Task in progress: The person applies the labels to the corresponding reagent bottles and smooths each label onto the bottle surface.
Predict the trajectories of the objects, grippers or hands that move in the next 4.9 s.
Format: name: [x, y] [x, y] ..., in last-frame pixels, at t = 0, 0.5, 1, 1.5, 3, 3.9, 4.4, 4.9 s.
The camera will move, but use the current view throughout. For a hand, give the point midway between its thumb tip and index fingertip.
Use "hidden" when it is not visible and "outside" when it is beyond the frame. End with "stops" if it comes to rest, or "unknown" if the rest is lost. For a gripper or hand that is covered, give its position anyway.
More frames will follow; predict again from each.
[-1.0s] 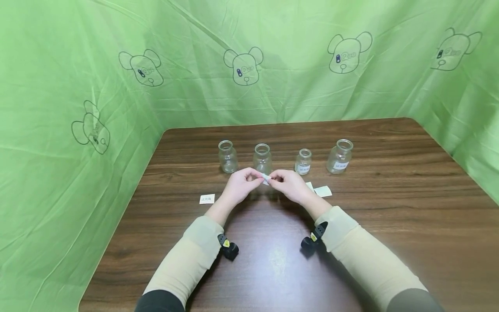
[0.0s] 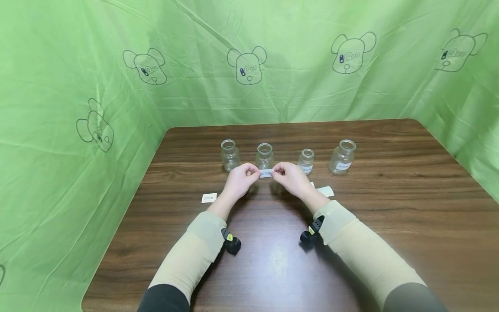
left hand: [258, 173] [258, 171] [257, 170] [257, 169] [258, 158] stops
right hand: [272, 174] [271, 172] [270, 172] [270, 171] [269, 158] stops

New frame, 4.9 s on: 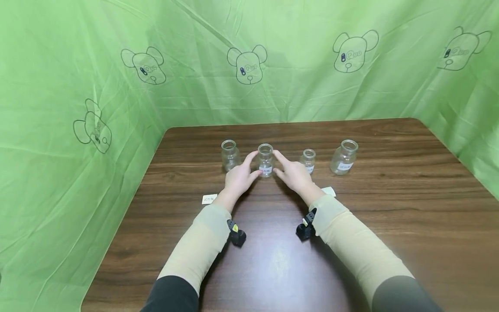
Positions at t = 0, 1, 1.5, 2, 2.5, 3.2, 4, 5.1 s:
left hand: [259, 162] [256, 161] [252, 164] [243, 169] [236, 170] [223, 177] [213, 189] [212, 196]
right hand: [272, 161] [274, 159] [276, 163] [280, 168] [282, 170] [284, 175] stops

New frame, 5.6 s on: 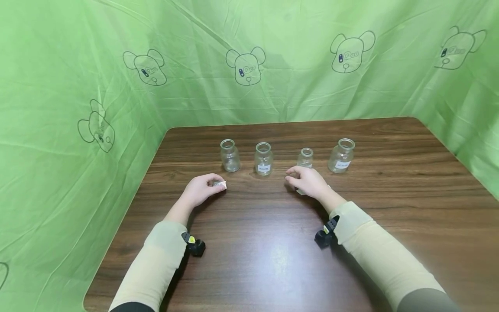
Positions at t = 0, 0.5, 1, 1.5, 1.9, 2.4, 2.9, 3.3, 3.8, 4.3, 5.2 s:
white printed sticky label: [221, 185] [230, 180] [242, 177] [257, 176] [262, 175] [269, 175] [271, 175] [272, 174] [274, 176] stops
left hand: [222, 185] [232, 180] [245, 178] [260, 177] [265, 176] [272, 176] [271, 174] [273, 177] stops
right hand: [286, 176] [284, 177] [282, 177] [279, 176] stops

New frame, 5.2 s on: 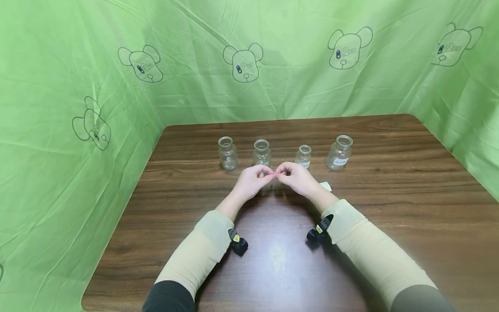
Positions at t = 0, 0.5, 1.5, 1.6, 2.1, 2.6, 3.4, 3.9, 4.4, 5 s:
white printed sticky label: [274, 174] [275, 174] [275, 174] [274, 174] [277, 176] [275, 176] [273, 174] [268, 174] [260, 174] [247, 172]
pale label backing paper: hidden hidden hidden hidden hidden hidden [276, 174] [277, 173] [288, 173] [293, 179]
left hand: [273, 176] [273, 175] [273, 175] [273, 175] [275, 177] [274, 176] [269, 176] [260, 177] [250, 177] [238, 176]
right hand: [276, 176] [277, 175] [275, 176] [275, 176] [277, 177] [276, 177] [277, 177] [284, 176] [295, 174] [300, 180]

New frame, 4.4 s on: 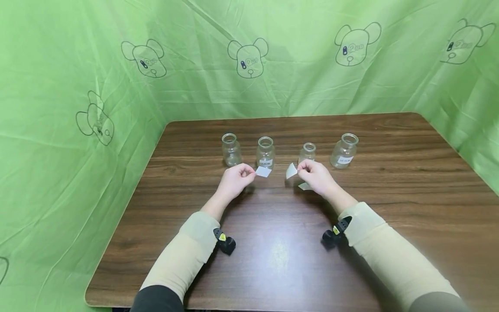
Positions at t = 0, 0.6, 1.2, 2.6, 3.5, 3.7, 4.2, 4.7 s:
white printed sticky label: [264, 172] [251, 170] [237, 169] [234, 166] [235, 166] [237, 166] [235, 164] [233, 162]
pale label backing paper: [292, 171] [296, 177] [299, 180] hidden [291, 184] stops
left hand: [253, 175] [241, 173] [227, 173] [224, 171] [235, 171] [237, 171] [227, 162] [225, 161]
right hand: [299, 172] [304, 178] [306, 178] [256, 167] [237, 162] stops

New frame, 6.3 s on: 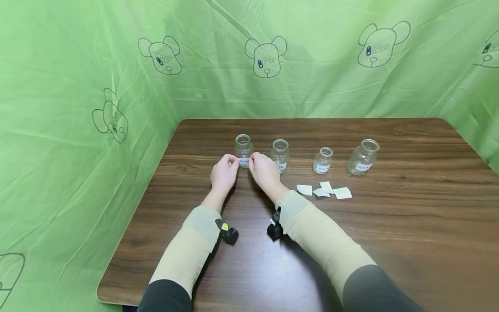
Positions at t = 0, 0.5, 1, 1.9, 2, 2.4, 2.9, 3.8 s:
left hand: [236, 160] [233, 156] [238, 150] [235, 153] [236, 154] [235, 153] [233, 152] [226, 149]
right hand: [249, 160] [250, 158] [248, 150] [250, 153] [250, 153] [250, 153] [253, 154] [290, 145]

